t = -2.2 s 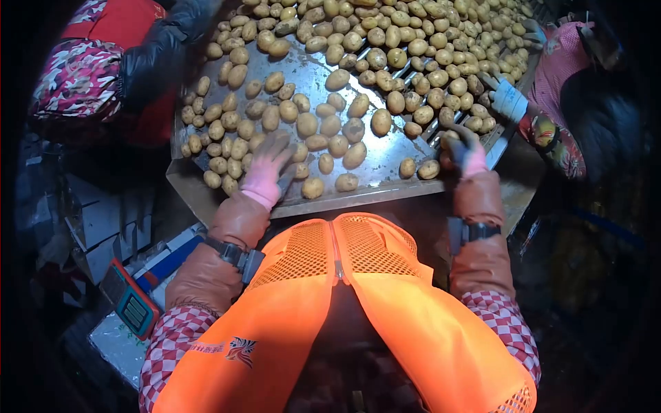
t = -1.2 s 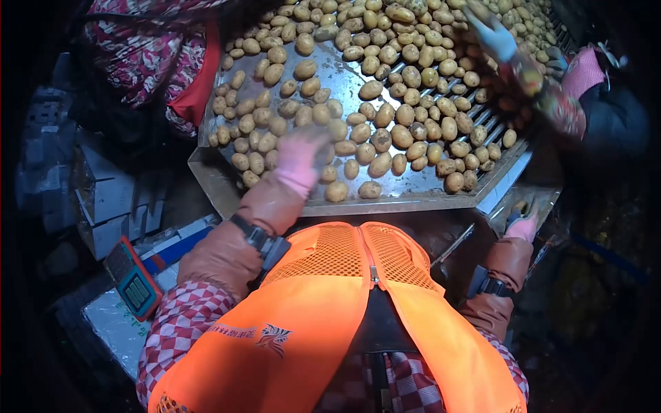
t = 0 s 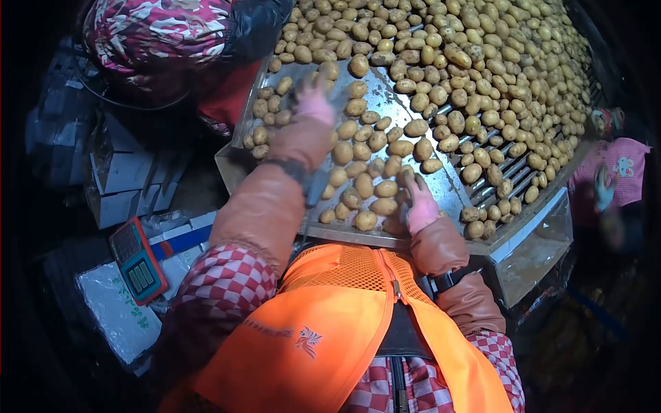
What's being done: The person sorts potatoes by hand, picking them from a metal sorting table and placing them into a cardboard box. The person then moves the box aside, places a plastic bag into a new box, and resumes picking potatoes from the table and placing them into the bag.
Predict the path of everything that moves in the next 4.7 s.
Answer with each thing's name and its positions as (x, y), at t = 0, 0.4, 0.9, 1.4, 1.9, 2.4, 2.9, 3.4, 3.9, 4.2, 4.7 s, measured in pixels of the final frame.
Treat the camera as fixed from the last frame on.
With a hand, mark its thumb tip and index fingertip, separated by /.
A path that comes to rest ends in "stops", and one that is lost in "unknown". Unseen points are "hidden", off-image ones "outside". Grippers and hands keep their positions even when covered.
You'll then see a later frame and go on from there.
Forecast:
greenish potato: hidden (472, 125) (472, 125) (472, 125) (472, 125) (472, 125) (472, 125) hidden hidden hidden (476, 147)
left hand: (341, 96)/(324, 75) (335, 158)/(341, 139) (357, 101)/(357, 95) (368, 84)/(370, 76) (382, 106)/(384, 92) (490, 209)/(489, 198) (452, 210)/(468, 187) (367, 185)/(374, 166) (356, 187)/(363, 167) (365, 186)/(366, 167) (360, 186)/(360, 170)
right hand: (409, 201)/(411, 175) (450, 196)/(454, 176) (444, 200)/(446, 184) (500, 225)/(502, 219) (499, 189)/(504, 175) (517, 243)/(533, 234) (529, 223)/(532, 209) (545, 225)/(549, 217) (512, 207)/(524, 199) (499, 166)/(509, 156) (474, 149)/(477, 136)

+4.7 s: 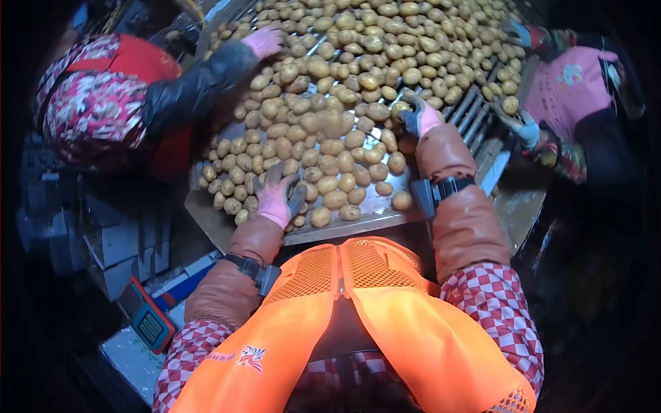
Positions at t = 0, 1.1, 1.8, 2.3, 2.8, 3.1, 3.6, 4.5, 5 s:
greenish potato: (401, 110) (486, 278) hidden hidden hidden hidden hidden hidden hidden
large knobbly potato: hidden hidden (491, 211) (496, 247) (526, 244) (509, 249) hidden hidden hidden
left hand: (300, 190)/(295, 176) (429, 197)/(440, 160) (329, 177)/(323, 146) (320, 183)/(320, 155) (322, 183)/(323, 154) (321, 183)/(317, 156) (294, 208)/(289, 183) (271, 198)/(277, 183) (301, 162)/(295, 139)
right hand: (398, 113)/(398, 99) (502, 265)/(491, 254) (492, 219)/(485, 210) (502, 247)/(500, 243) (536, 231)/(530, 228) (513, 236)/(505, 243) (494, 241)/(494, 237) (323, 161)/(317, 144) (510, 210)/(509, 196)

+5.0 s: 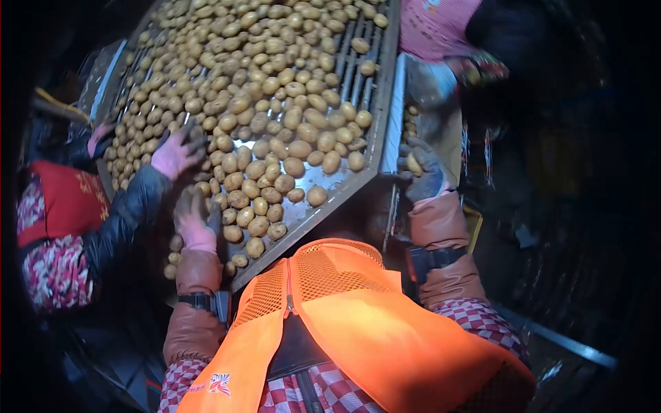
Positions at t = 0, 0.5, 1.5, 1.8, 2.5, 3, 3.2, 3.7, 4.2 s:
oblong potato: hidden hidden hidden hidden hidden (240, 227) (238, 229) (383, 152) hidden
left hand: (213, 210)/(198, 192) (235, 206)/(219, 186) (192, 248)/(176, 234) (182, 263)/(173, 255) (191, 265)/(186, 257) (186, 256)/(182, 245) (185, 243)/(180, 231) (211, 209)/(196, 185) (244, 236)/(234, 214)
right hand: (418, 153)/(411, 141) (463, 179)/(469, 170) (253, 214)/(231, 208) (234, 164)/(225, 153) (207, 219)/(204, 212) (223, 211)/(220, 225) (213, 216)/(209, 221) (383, 125)/(365, 123) (284, 167)/(281, 151)

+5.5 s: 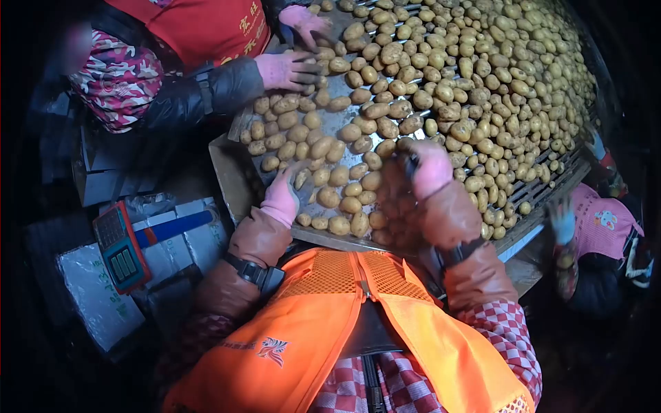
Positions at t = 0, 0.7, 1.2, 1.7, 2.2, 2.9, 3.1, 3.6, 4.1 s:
knobbly potato: hidden (393, 184) (514, 290) hidden hidden hidden hidden hidden hidden
left hand: (310, 182)/(307, 163) (388, 189)/(387, 162) (300, 183)/(303, 166) (347, 169)/(344, 146) (327, 190)/(333, 169) (360, 199)/(372, 173) (356, 199)/(368, 175) (385, 225)/(397, 201) (329, 192)/(334, 172)
right hand: (404, 161)/(401, 141) (411, 177)/(401, 162) (518, 258)/(515, 247) (413, 199)/(408, 192) (509, 244)/(499, 227) (452, 208)/(457, 197) (459, 193)/(471, 175) (494, 231)/(476, 231) (483, 255)/(493, 244)

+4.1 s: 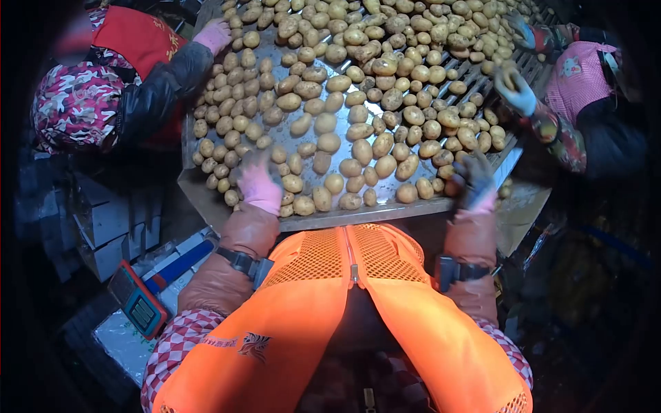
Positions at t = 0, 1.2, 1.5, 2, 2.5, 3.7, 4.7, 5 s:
left hand: (278, 168)/(274, 147) (298, 189)/(300, 167) (261, 171)/(259, 161) (291, 103)/(293, 96) (352, 175)/(353, 159) (284, 163)/(281, 141) (302, 159)/(287, 134) (273, 160)/(266, 145)
right hand: (463, 166)/(469, 151) (406, 130)/(406, 121) (400, 171)/(406, 151) (358, 181)/(353, 183) (377, 183)/(365, 166) (486, 184)/(483, 174) (426, 130)/(420, 120) (516, 167)/(515, 161)

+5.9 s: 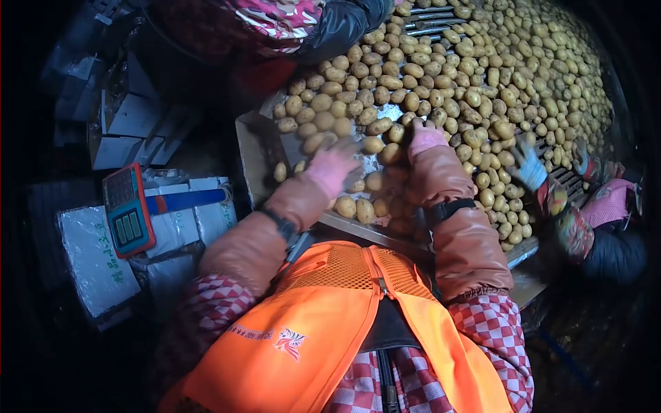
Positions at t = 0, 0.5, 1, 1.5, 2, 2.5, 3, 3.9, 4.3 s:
handful of small potatoes: hidden hidden hidden hidden hidden hidden hidden (438, 206) (496, 293)
left hand: (360, 180)/(363, 164) (363, 100)/(358, 85) (396, 193)/(410, 178) (376, 133)/(379, 120) (411, 162)/(421, 140) (363, 177)/(374, 153) (352, 183)/(360, 171) (431, 173)/(435, 159) (414, 178)/(425, 158)
right hand: (415, 145)/(416, 123) (398, 153)/(406, 137) (446, 200)/(454, 194) (516, 263)/(508, 251) (483, 243)/(487, 234) (458, 200)/(458, 188) (453, 208)/(458, 198) (448, 193)/(438, 183) (509, 289)/(508, 279)

